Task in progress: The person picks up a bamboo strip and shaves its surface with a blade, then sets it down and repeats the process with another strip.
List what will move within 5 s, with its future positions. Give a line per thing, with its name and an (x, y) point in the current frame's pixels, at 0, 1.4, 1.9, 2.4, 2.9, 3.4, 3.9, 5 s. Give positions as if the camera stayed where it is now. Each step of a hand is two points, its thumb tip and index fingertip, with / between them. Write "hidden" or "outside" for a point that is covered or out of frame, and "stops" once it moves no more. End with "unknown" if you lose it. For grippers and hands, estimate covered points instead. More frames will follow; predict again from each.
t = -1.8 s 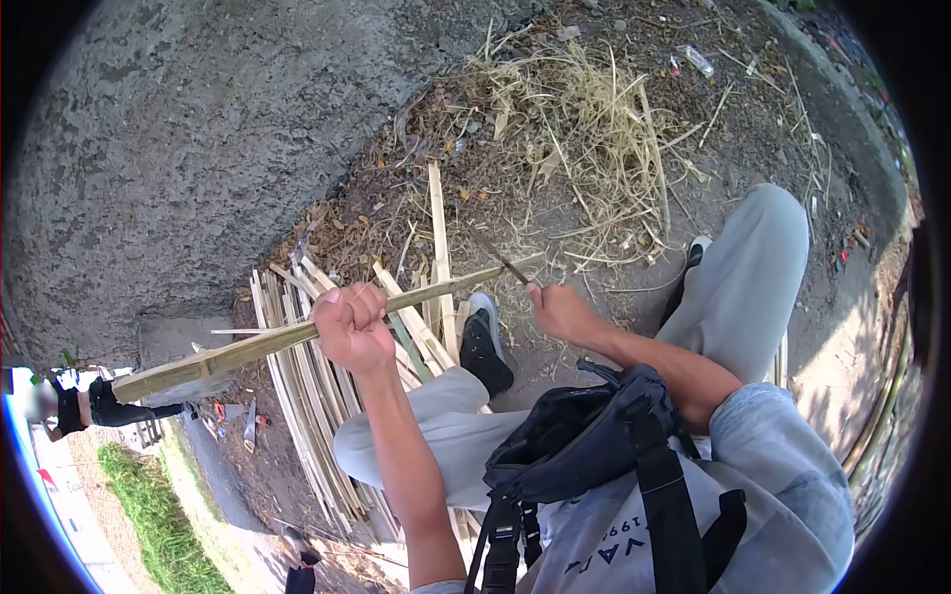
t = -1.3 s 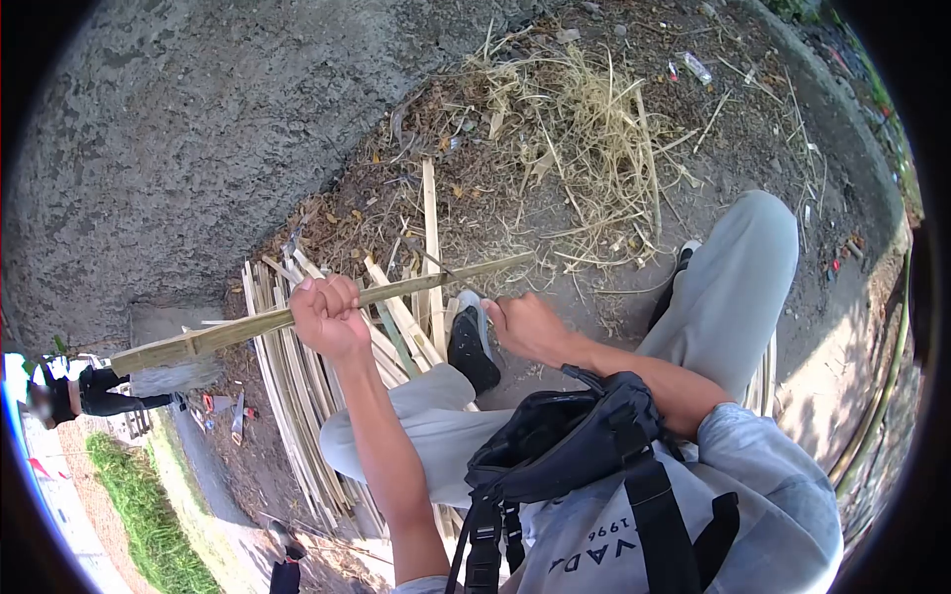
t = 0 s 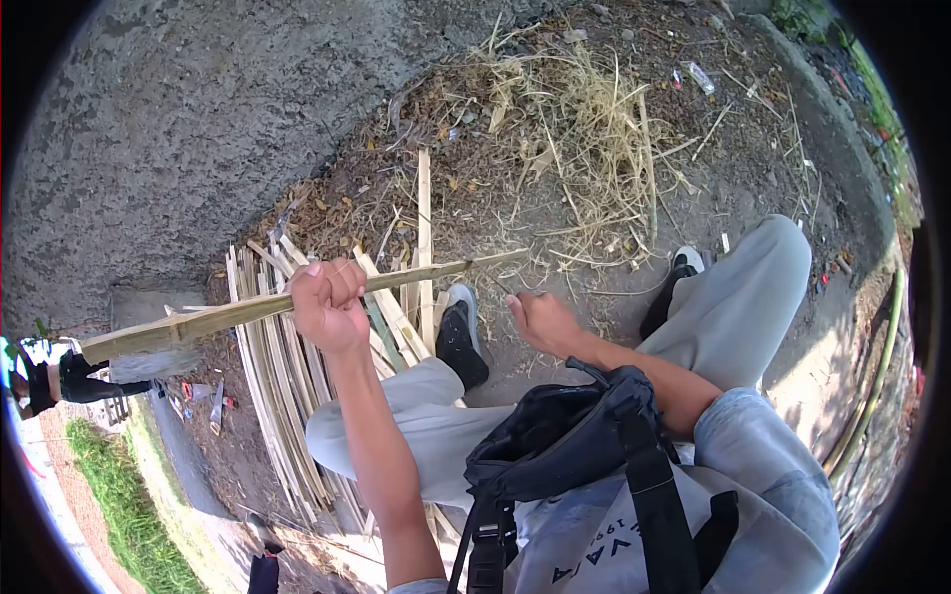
long split bamboo strip: (282, 303) (286, 308) (288, 313) (292, 320) (302, 318) (301, 309) stops
knife with long dark blade: (486, 276) (457, 287) (484, 285) (518, 266) (461, 268) (459, 283) (470, 277) (483, 277)
left hand: (310, 264)/(322, 309) (318, 285)/(317, 320) (327, 293)/(323, 324) (339, 306)/(333, 324) (353, 314)/(345, 327) (349, 296)/(340, 321) (347, 296)/(335, 318) (341, 288)/(336, 320)
right hand: (516, 300)/(528, 314) (505, 310)/(513, 320) (516, 307)/(526, 316) (519, 297)/(530, 309) (497, 296)/(511, 312) (505, 307)/(515, 313) (515, 309)/(526, 318) (509, 304)/(521, 319)

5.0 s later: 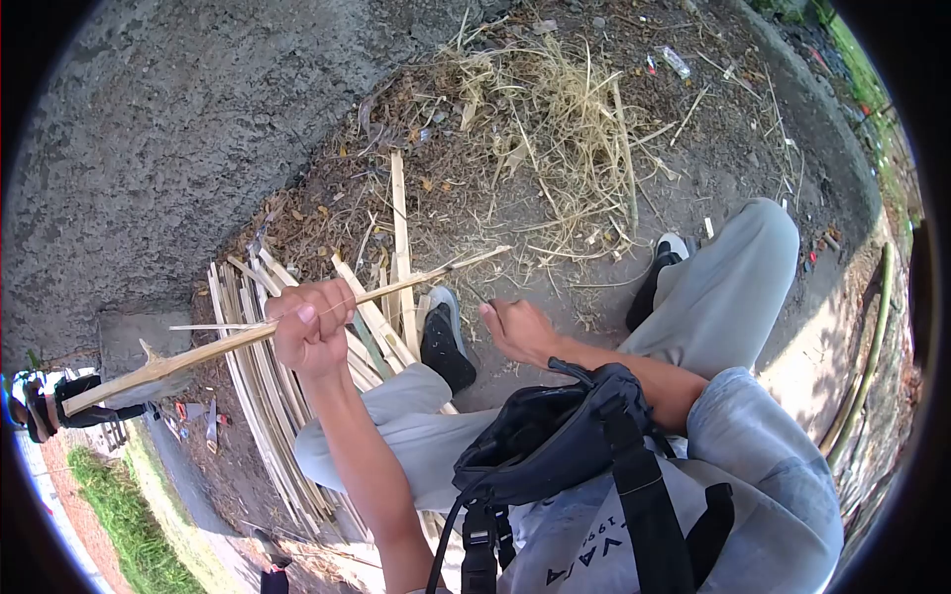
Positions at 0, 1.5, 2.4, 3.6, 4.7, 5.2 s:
long split bamboo strip: (266, 331) (265, 339) (255, 329) (253, 333) (261, 296) (273, 322)
knife with long dark blade: (459, 281) (510, 266) (493, 264) (430, 284) (433, 266) (437, 274)
left hand: (307, 309)/(307, 340) (310, 324)/(305, 343) (275, 282)/(296, 326) (251, 292)/(280, 325) (295, 276)/(293, 271) (282, 291)/(307, 302)
right hand: (487, 306)/(501, 320) (520, 298)/(532, 311) (504, 296)/(517, 312) (478, 308)/(485, 311) stops

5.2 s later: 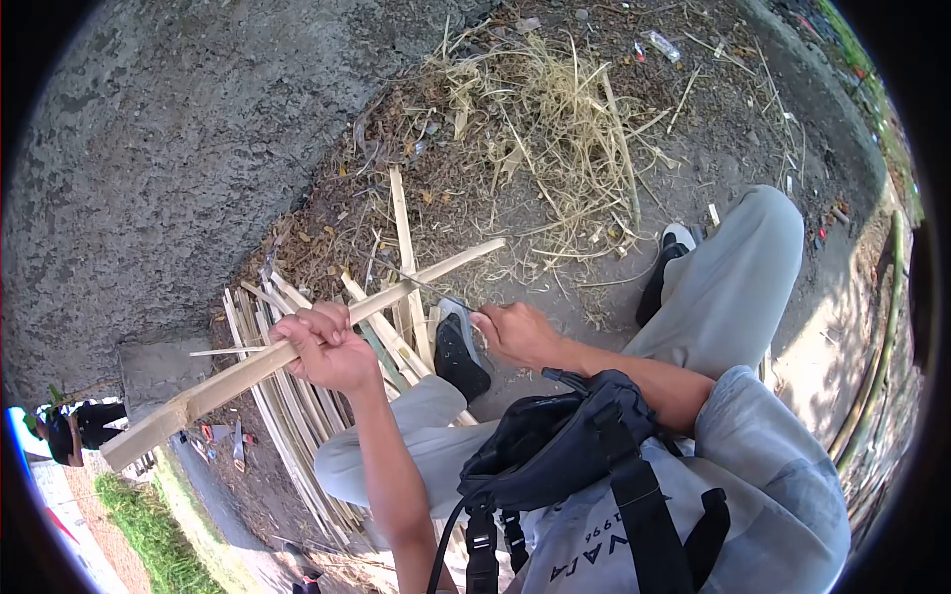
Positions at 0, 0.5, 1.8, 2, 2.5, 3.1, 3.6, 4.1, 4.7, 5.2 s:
long split bamboo strip: (276, 355) (276, 357) (320, 239) (334, 243) (342, 258) (323, 273) (303, 290) (318, 328) (323, 348) (319, 354)
knife with long dark blade: (435, 291) (435, 295) (410, 226) (458, 235) (462, 249) (454, 254) (392, 271) (473, 265) (453, 281) (497, 264)
left hand: (282, 326)/(307, 333) (275, 320)/(308, 344) (362, 219)/(373, 221) (379, 211)/(390, 217) (373, 230)/(395, 243) (351, 244)/(376, 255) (318, 269)/(343, 274) (331, 295)/(357, 301) (333, 319)/(355, 319) (329, 323)/(349, 321)
right hand: (477, 317)/(490, 321) (472, 322)/(491, 320) (478, 267)/(506, 295) (481, 258)/(507, 286) (483, 275)/(498, 292) (474, 285)/(490, 292) (469, 298)/(478, 302) (484, 292)/(498, 302) (495, 307)/(503, 314) (520, 303)/(526, 307)

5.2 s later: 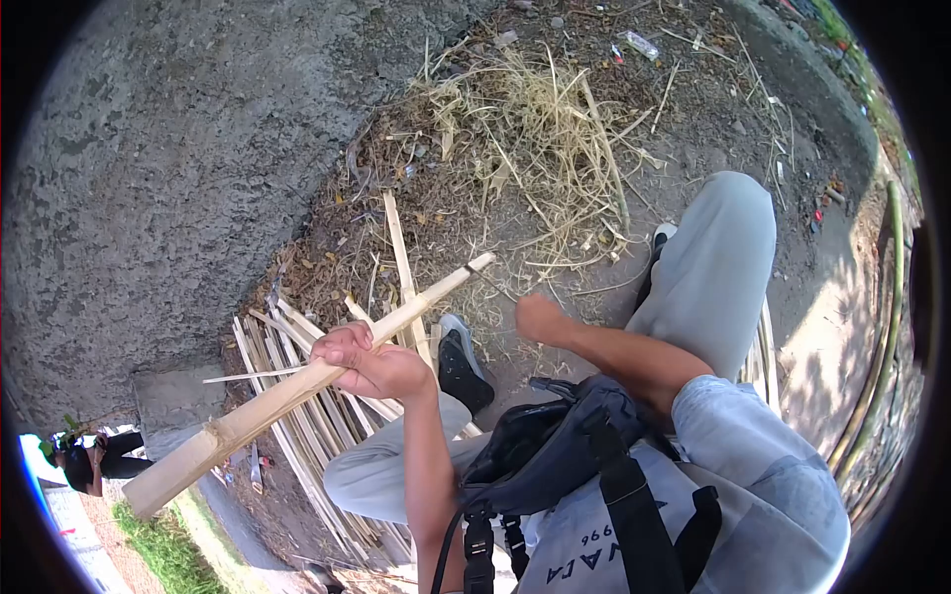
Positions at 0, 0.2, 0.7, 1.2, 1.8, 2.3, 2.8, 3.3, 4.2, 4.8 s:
long split bamboo strip: (315, 376) (310, 375) (308, 395) (310, 407) (314, 407) (323, 405) (308, 396) (310, 403) (310, 414) (313, 412)
knife with long dark blade: (487, 281) (436, 302) (451, 313) (461, 303) (424, 297) (472, 295) (417, 310) (461, 302) (426, 326) (453, 312)
left hand: (322, 349)/(341, 346) (316, 353)/(339, 352) (307, 375)/(336, 373) (300, 376)/(345, 383) (300, 378)/(347, 384) (307, 371)/(355, 378) (294, 366)/(343, 377) (298, 369)/(347, 379) (299, 382)/(346, 389) (302, 378)/(348, 387)
right hand: (512, 317)/(519, 320) (476, 323)/(489, 328) (477, 337)/(494, 340) (486, 318)/(506, 333) (477, 329)/(495, 340) (491, 316)/(509, 335) (464, 334)/(480, 343) (479, 325)/(493, 335) (447, 347)/(470, 346) (473, 333)/(493, 340)

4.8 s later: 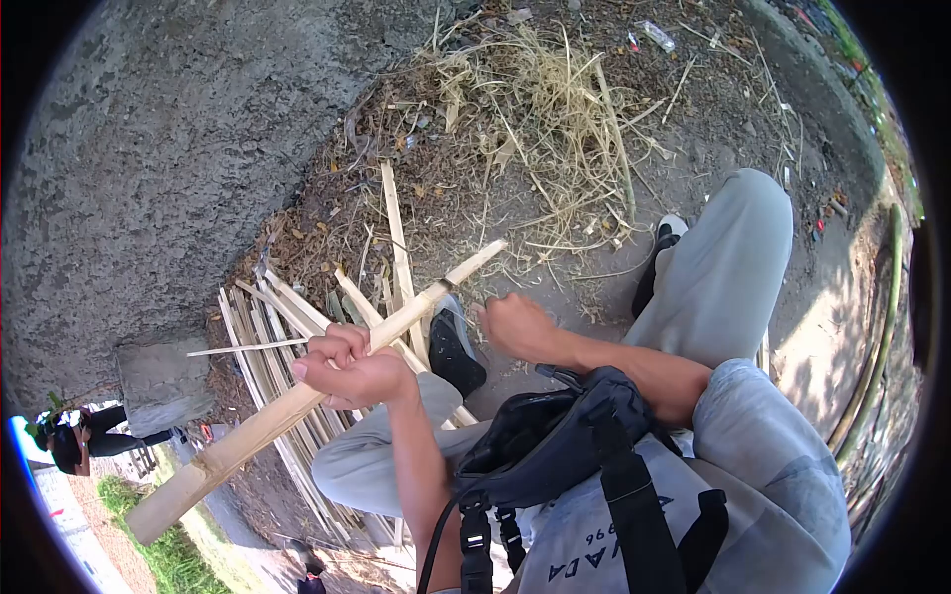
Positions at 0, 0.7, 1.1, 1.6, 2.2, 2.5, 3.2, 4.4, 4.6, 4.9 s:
long split bamboo strip: (302, 396) (288, 387) (296, 388) (300, 393) (290, 380) (292, 386) (291, 356) (262, 254) (264, 251) (261, 269)
knife with long dark blade: (453, 290) (447, 291) (443, 292) (502, 270) (493, 268) (519, 265) (505, 257) (503, 249) (437, 226) (493, 248)
left hand: (290, 358)/(341, 368) (277, 355)/(327, 365) (285, 355)/(333, 366) (289, 356)/(338, 366) (279, 347)/(330, 359) (279, 351)/(331, 364) (282, 317)/(335, 334) (262, 221)/(306, 250) (265, 221)/(312, 247) (262, 235)/(309, 264)
right hand: (475, 313)/(494, 322) (484, 314)/(499, 318) (491, 313)/(503, 314) (525, 301)/(537, 306) (523, 299)/(531, 300) (540, 297)/(551, 299) (530, 296)/(540, 300) (526, 287)/(539, 297) (476, 278)/(492, 288) (514, 282)/(526, 293)

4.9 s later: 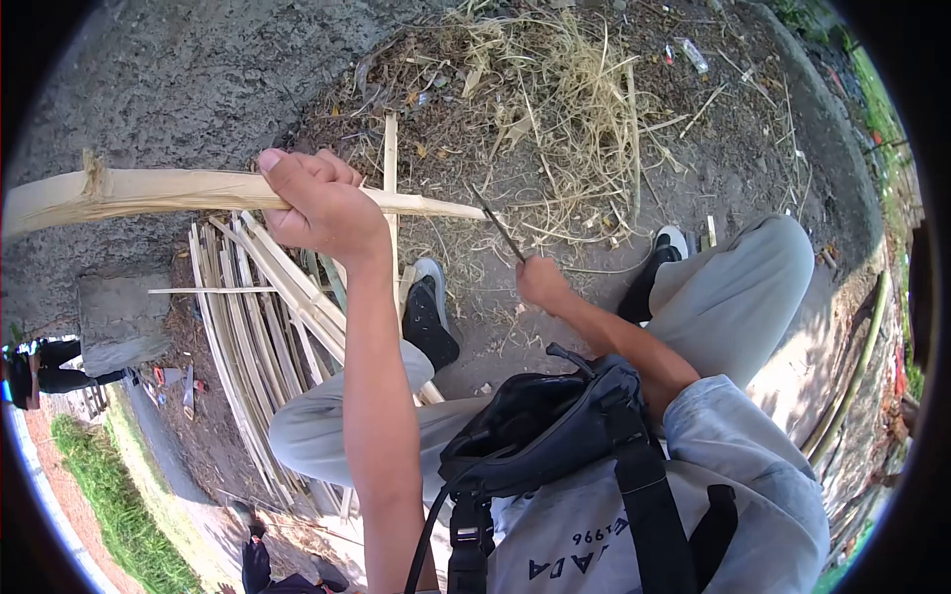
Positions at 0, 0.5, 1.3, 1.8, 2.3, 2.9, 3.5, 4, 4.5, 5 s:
long split bamboo strip: (256, 192) (252, 195) (267, 191) (289, 175) (286, 186) (319, 157) (303, 170) (305, 172) (322, 157) (317, 180)
knife with long dark blade: (495, 221) (505, 228) (516, 240) (515, 239) (518, 239) (493, 219) (459, 195) (496, 220) (508, 230) (528, 242)
left hand: (266, 148)/(315, 195) (268, 146)/(311, 189) (288, 139)/(331, 192) (312, 131)/(356, 187) (309, 136)/(357, 189) (342, 114)/(387, 175) (328, 121)/(370, 184) (327, 124)/(371, 185) (347, 110)/(389, 175) (348, 125)/(386, 191)
right hand: (510, 261)/(520, 275) (518, 268)/(525, 278) (523, 276)/(529, 283) (523, 275)/(532, 283) (528, 282)/(535, 284) (509, 258)/(517, 269) (487, 249)/(491, 259) (512, 267)/(517, 280) (523, 285)/(529, 294) (549, 296)/(550, 293)

